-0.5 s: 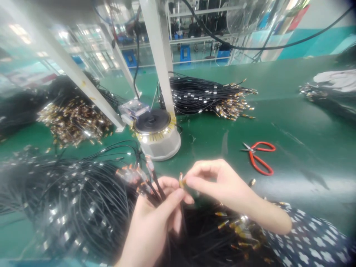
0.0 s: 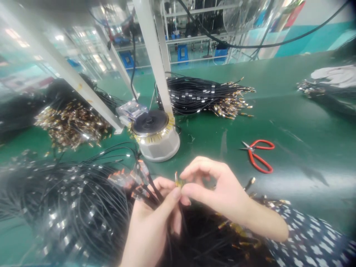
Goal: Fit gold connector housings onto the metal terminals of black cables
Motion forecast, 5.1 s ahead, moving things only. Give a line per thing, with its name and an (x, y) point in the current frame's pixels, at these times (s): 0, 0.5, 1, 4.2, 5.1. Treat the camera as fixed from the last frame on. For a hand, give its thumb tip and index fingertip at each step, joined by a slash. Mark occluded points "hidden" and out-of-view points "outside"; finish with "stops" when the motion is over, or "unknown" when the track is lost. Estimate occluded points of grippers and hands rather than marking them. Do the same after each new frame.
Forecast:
bunch of black cables with metal terminals: (149, 191) (148, 193) (151, 193) (151, 192) (159, 191)
small gold connector wrap: hidden hidden hidden (186, 154) (186, 188)
left hand: (180, 186)/(176, 192) (183, 186)/(182, 194) (187, 192)/(179, 198) (183, 190)/(183, 190) (188, 190)/(186, 190)
right hand: (181, 188)/(182, 182) (179, 180)/(185, 188) (178, 186)/(185, 190) (194, 142)/(187, 141) (195, 185)/(198, 167)

